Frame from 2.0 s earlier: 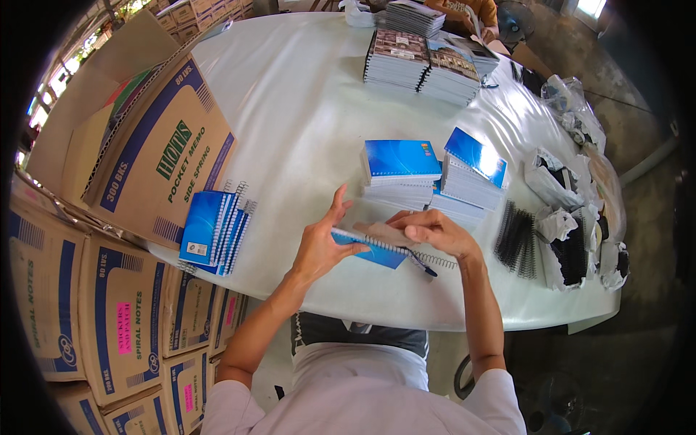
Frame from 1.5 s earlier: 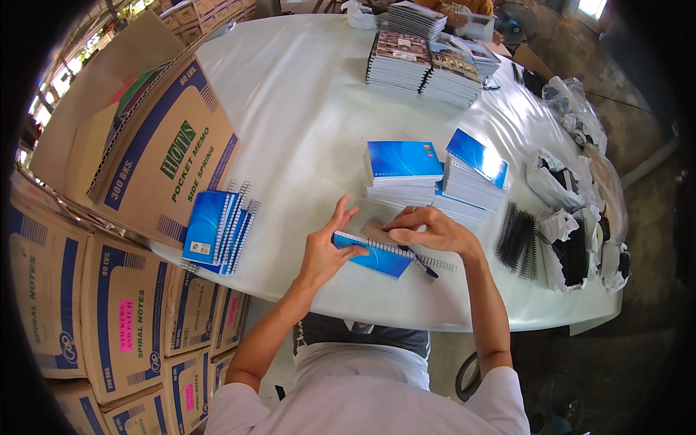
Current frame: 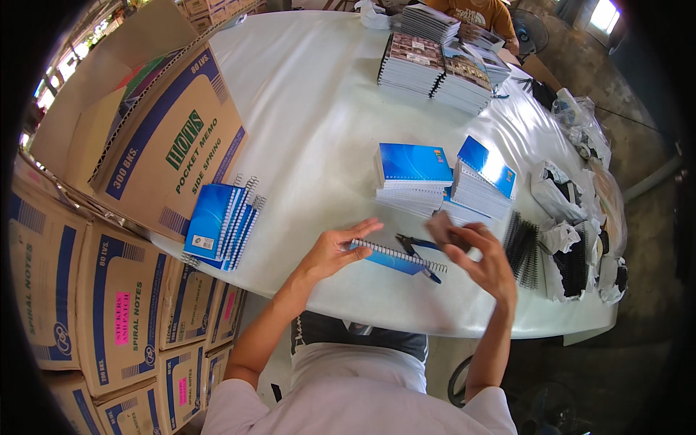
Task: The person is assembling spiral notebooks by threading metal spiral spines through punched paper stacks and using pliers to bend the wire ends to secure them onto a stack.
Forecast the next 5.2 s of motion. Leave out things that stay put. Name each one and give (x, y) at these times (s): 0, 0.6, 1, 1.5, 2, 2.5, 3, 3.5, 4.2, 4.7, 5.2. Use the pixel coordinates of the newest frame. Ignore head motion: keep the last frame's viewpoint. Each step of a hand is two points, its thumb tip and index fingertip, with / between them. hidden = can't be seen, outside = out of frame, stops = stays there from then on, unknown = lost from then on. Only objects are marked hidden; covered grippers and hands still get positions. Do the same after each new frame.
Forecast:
blue spiral notebook: (386, 258) (358, 228) (356, 230) (220, 213) (224, 211) (209, 212) (212, 212) (216, 219) (214, 226) (217, 228) (212, 222)
brown leather pad: (445, 231) (477, 271) stops
blue-handled pliers: (418, 251) (405, 261) (368, 276) (411, 251) (419, 248) stops
left hand: (372, 255)/(377, 228) (349, 261)/(347, 230) (350, 259)/(352, 226) (221, 239)/(200, 205) (188, 219)/(189, 193) (215, 253)/(212, 234) (225, 259)/(214, 232) (229, 266)/(223, 239) (208, 270)/(184, 247) (247, 276)/(231, 258) (222, 261)/(204, 246)
right hand: (446, 252)/(454, 230) (396, 275)/(395, 250) (370, 290)/(364, 267) (409, 256)/(408, 230) (241, 223)/(224, 201) (296, 239)/(285, 230) (257, 193)/(230, 181) (258, 207)/(241, 186) (259, 208)/(237, 186) (272, 202)/(238, 182) (242, 218)/(228, 200)

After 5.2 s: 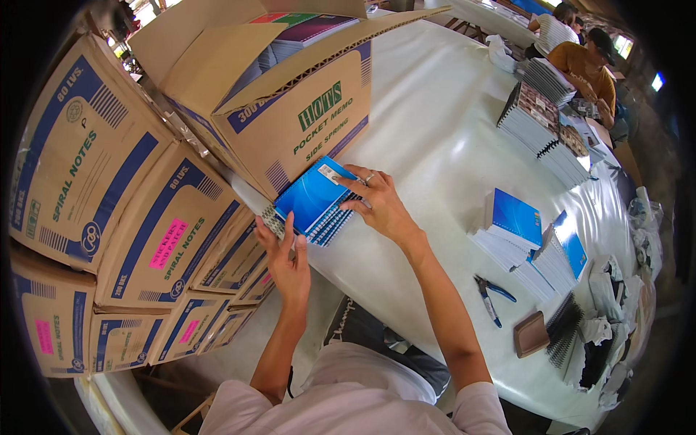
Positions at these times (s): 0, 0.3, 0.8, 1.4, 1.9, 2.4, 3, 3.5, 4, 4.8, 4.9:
blue spiral notebook: (517, 216) (517, 216) (517, 216) (517, 216) (517, 216) (517, 212) (519, 214) (524, 273) (453, 289) (458, 292) (458, 292)
left hand: (306, 235)/(294, 214) (298, 246)/(286, 221) (373, 257)/(394, 233) (380, 274)/(412, 257) (388, 286)/(424, 273) (389, 289)/(423, 275) (402, 293)/(432, 279) (487, 286)/(520, 266) (441, 285)/(430, 225) (458, 304)/(483, 279) (459, 305)/(484, 277)
right hand: (345, 203)/(337, 181) (397, 214)/(385, 191) (495, 232)/(486, 219) (497, 230)/(486, 219) (496, 230)/(488, 220) (497, 231)/(488, 223) (499, 224)/(497, 212) (550, 268)/(550, 262) (450, 299)/(457, 291) (561, 320)/(564, 319) (566, 322)/(568, 320)

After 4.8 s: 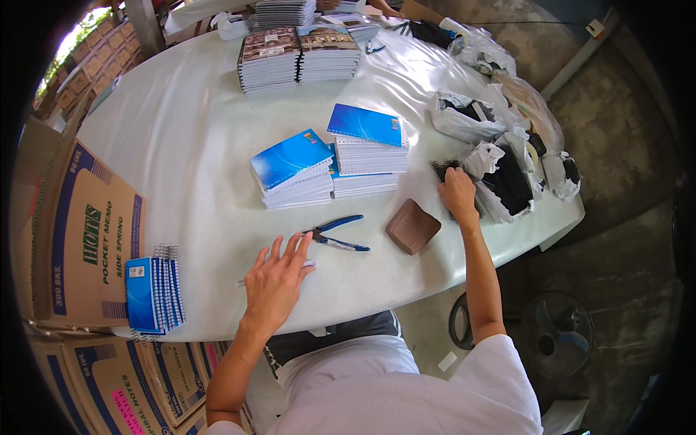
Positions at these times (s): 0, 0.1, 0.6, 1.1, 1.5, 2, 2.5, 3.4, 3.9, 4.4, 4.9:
metal spiral coil: hidden hidden (462, 178) (340, 242) (335, 246) (334, 247) (349, 232) (352, 288) (343, 270) (337, 271) (325, 264)
brown leather pad: (413, 226) (413, 226) (413, 226) (413, 226) (413, 226) (413, 226) (413, 226) (411, 224) (325, 260) (312, 254) (301, 247)
left hand: (310, 270)/(307, 233) (312, 269)/(306, 231) (313, 263)/(310, 228) (311, 263)/(309, 229) (311, 261)/(310, 227) (309, 261)/(314, 232) (308, 263)/(311, 243) (319, 296)/(325, 263) (302, 284)/(291, 233) (299, 283)/(284, 228) (292, 272)/(240, 213)
right hand: (445, 182)/(447, 178) (451, 180)/(452, 175) (462, 167)/(458, 155) (343, 248)/(329, 236) (339, 251)/(325, 238) (327, 259)/(321, 244) (325, 257)/(312, 245) (408, 257)/(410, 222) (351, 266)/(328, 258) (329, 270)/(313, 254) (323, 258)/(305, 249)

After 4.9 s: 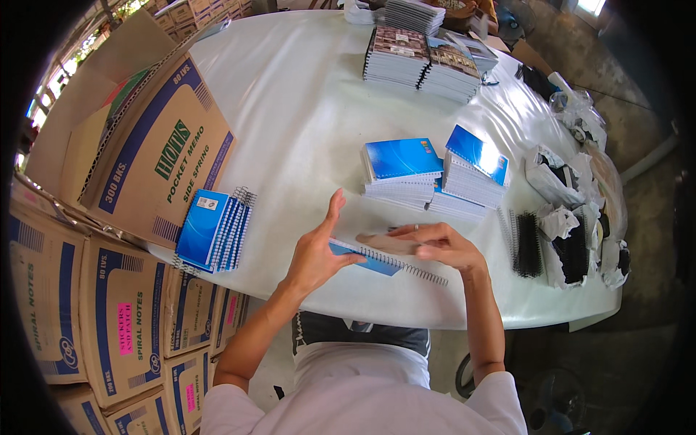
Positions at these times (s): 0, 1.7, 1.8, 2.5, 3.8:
blue spiral notebook: (363, 258) (368, 255) (369, 254) (366, 255) (335, 221)
metal spiral coil: (403, 265) (380, 256) (381, 254) (377, 257) (350, 218)
brown leather pad: (387, 243) (346, 230) (347, 228) (472, 250) (472, 250)
blue-handled pliers: (410, 229) (410, 229) (410, 229) (410, 229) (355, 273)
left hand: (365, 261)/(340, 189) (354, 252)/(322, 196) (354, 254)/(328, 199) (343, 264)/(359, 237) (332, 246)/(336, 216)
right hand: (408, 260)/(389, 246) (370, 252)/(364, 230) (375, 252)/(371, 227) (354, 260)/(350, 246) (361, 283)/(352, 266)

